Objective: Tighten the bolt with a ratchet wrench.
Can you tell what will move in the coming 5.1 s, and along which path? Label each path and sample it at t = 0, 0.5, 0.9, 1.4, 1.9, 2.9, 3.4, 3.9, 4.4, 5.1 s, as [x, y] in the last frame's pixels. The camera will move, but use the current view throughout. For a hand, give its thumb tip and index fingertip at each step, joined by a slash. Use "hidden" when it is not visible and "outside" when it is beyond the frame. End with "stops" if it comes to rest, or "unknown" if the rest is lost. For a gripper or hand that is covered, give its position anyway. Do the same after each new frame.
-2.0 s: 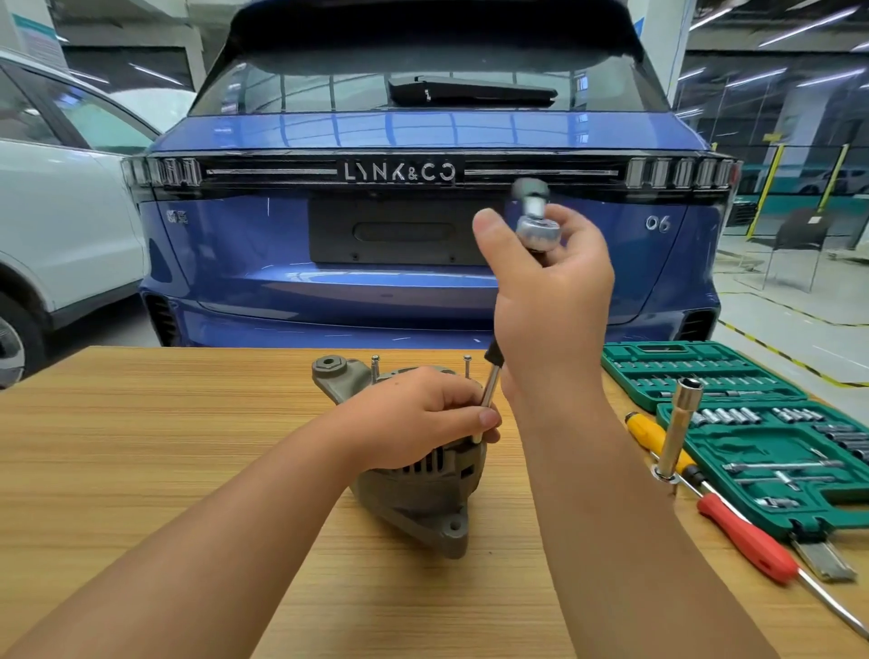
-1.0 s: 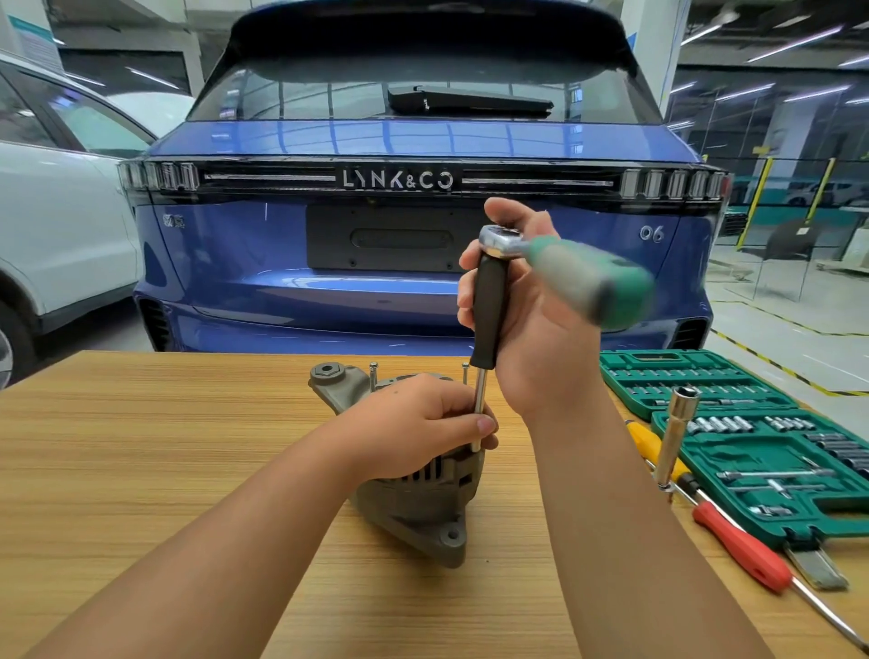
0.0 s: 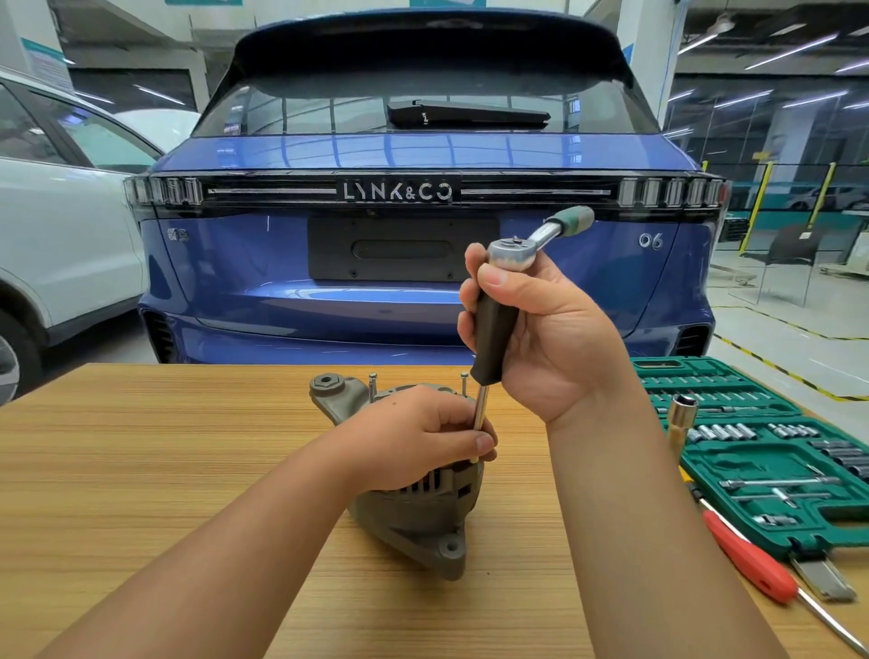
green-handled ratchet wrench with black extension: [513, 254] [500, 252] [505, 254] [509, 255] [520, 259] [493, 256] [499, 253] [529, 255] [516, 259] [508, 257]
left hand: [492, 435]/[500, 449] [489, 433]/[499, 440] [490, 422]/[494, 446] [487, 427]/[490, 446] [492, 430]/[495, 451] [498, 419]/[496, 440] [497, 417]/[498, 441] [499, 422]/[500, 447] [490, 426]/[494, 452] [491, 425]/[494, 450]
right hand: [481, 278]/[485, 246] [450, 272]/[481, 235] [486, 263]/[488, 217] [464, 267]/[493, 230] [544, 222]/[482, 245] [468, 239]/[433, 262] [516, 269]/[481, 228] [483, 249]/[485, 267] [510, 271]/[473, 219] [456, 271]/[468, 215]

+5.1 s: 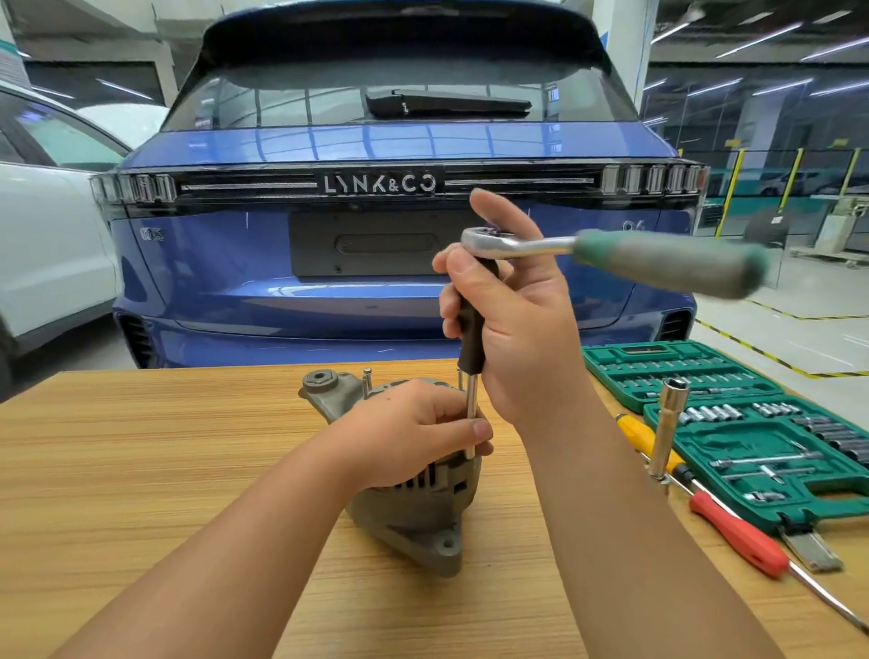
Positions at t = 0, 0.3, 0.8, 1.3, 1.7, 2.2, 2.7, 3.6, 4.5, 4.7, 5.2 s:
green-handled ratchet wrench with black extension: [502, 245] [480, 257] [526, 243] [482, 253] [462, 257] [507, 246] [473, 253] [489, 250] [485, 252] [469, 255] [519, 246]
right hand: [449, 261]/[460, 202] [484, 244]/[439, 207] [481, 234]/[483, 265] [459, 271]/[454, 199] [471, 244]/[434, 215] [456, 254]/[471, 192] [485, 237]/[437, 216] [483, 247]/[461, 202] [463, 261]/[455, 199] [488, 235]/[437, 210] [462, 257]/[485, 193]

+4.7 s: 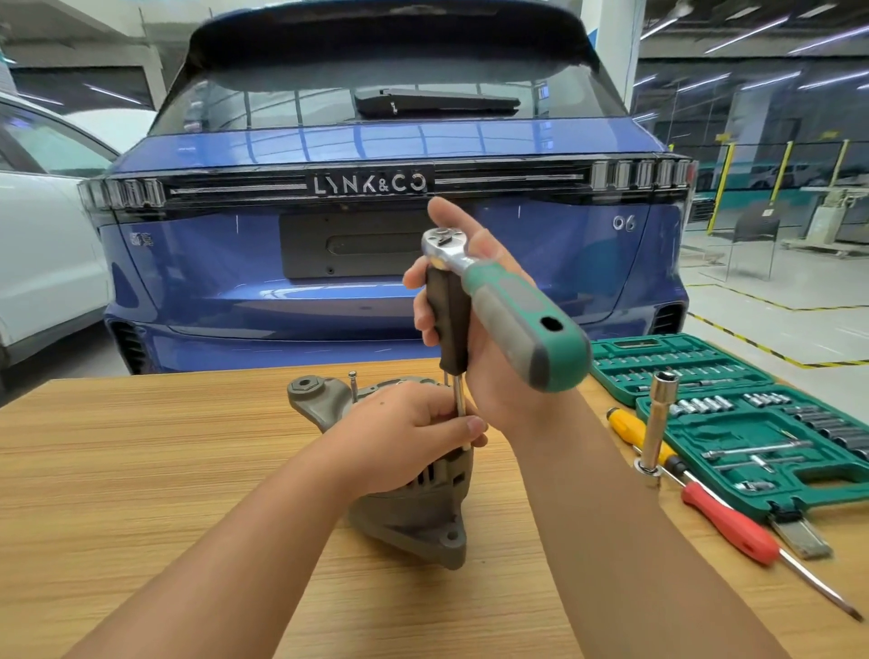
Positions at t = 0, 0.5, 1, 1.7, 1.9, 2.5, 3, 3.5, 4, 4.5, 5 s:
green-handled ratchet wrench with black extension: [452, 251] [502, 242] [449, 252] [476, 244] [482, 243] [467, 245] [450, 250] [493, 240] [472, 254] [494, 247] [470, 251]
right hand: [470, 231]/[419, 208] [445, 254]/[466, 190] [456, 236]/[433, 206] [471, 259]/[459, 200] [490, 224]/[453, 201] [438, 265]/[453, 189] [458, 237]/[440, 210] [448, 255]/[463, 192] [480, 233]/[434, 222] [439, 261]/[458, 194] [472, 227]/[447, 209]

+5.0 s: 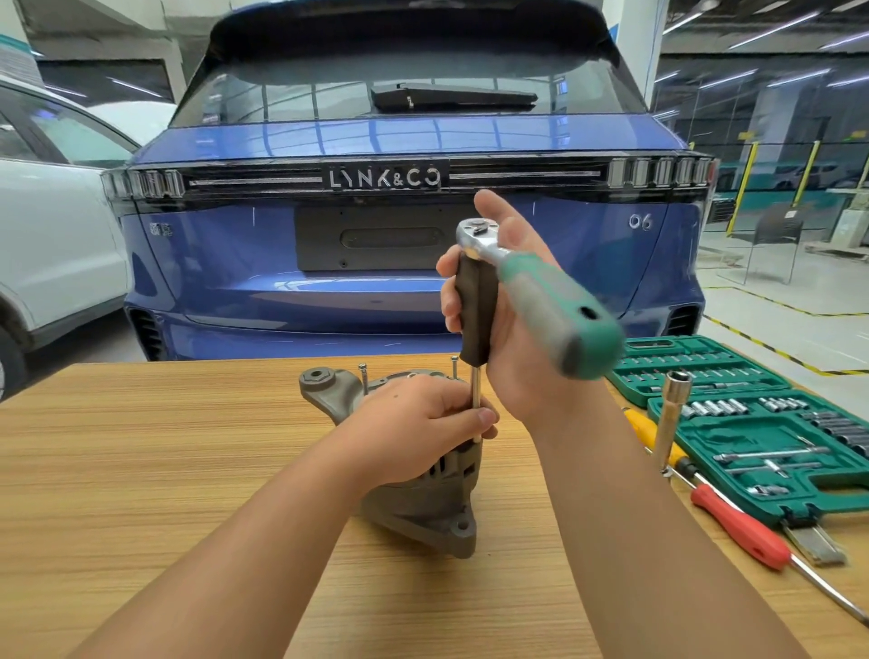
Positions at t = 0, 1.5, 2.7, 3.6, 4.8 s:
green-handled ratchet wrench with black extension: [485, 245] [496, 243] [511, 236] [488, 246] [482, 244]
right hand: [488, 220]/[463, 203] [485, 214]/[469, 237] [485, 223]/[478, 236] [499, 219]/[456, 207] [497, 221]/[453, 215]

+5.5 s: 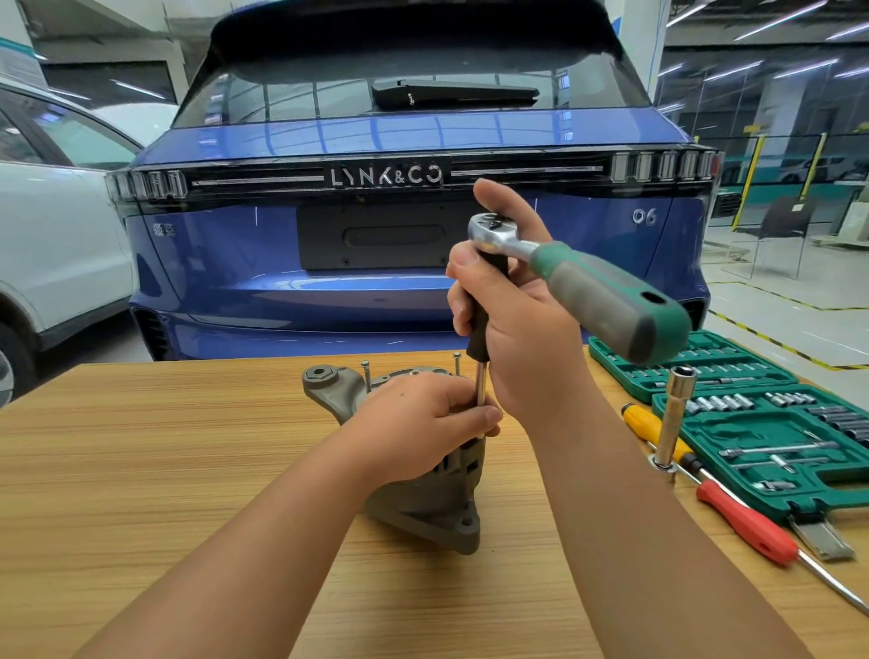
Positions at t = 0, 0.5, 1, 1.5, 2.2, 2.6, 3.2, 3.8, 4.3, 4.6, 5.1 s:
green-handled ratchet wrench with black extension: [502, 239] [511, 228] [502, 232] [522, 229] [471, 235] [467, 230] [476, 234] [483, 234] [522, 226] [491, 235] [487, 234]
right hand: [452, 256]/[467, 193] [479, 220]/[476, 248] [473, 252]/[481, 183] [488, 217]/[483, 236] [487, 238]/[454, 201] [463, 250]/[474, 220] [442, 230]/[450, 231] [492, 251]/[463, 188] [471, 236]/[477, 220] [439, 257]/[452, 188] [479, 217]/[470, 234]

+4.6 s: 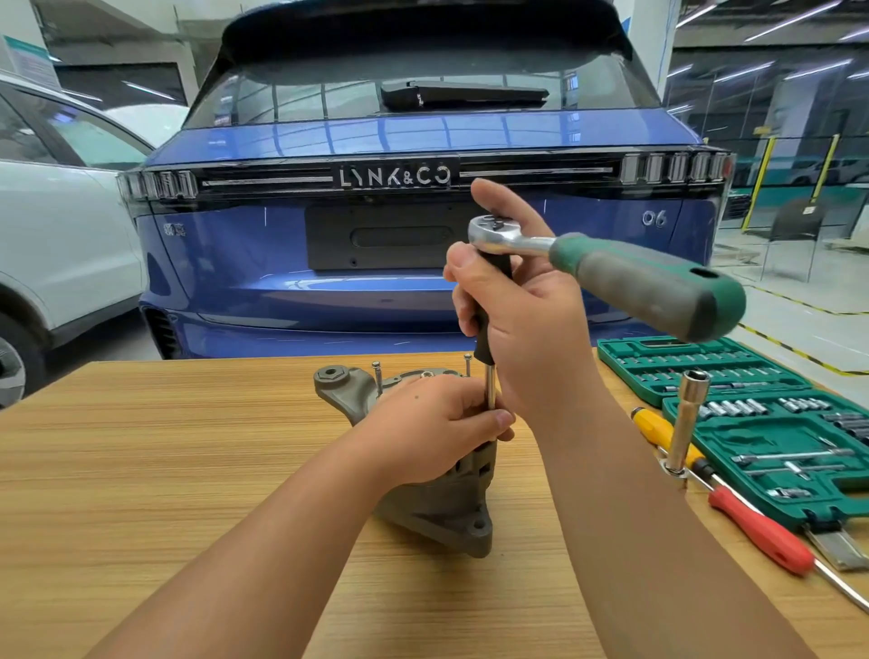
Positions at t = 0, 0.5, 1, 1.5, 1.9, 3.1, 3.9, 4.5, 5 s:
green-handled ratchet wrench with black extension: [505, 236] [501, 236] [509, 234] [482, 236] [513, 234] [509, 236] [535, 229] [504, 239] [526, 233]
right hand: [453, 258]/[466, 189] [494, 218]/[484, 235] [472, 254]/[486, 187] [487, 217]/[487, 209] [466, 256]/[478, 196] [468, 260]/[482, 194] [485, 240]/[487, 234] [526, 220]/[473, 201] [476, 244]/[496, 181]

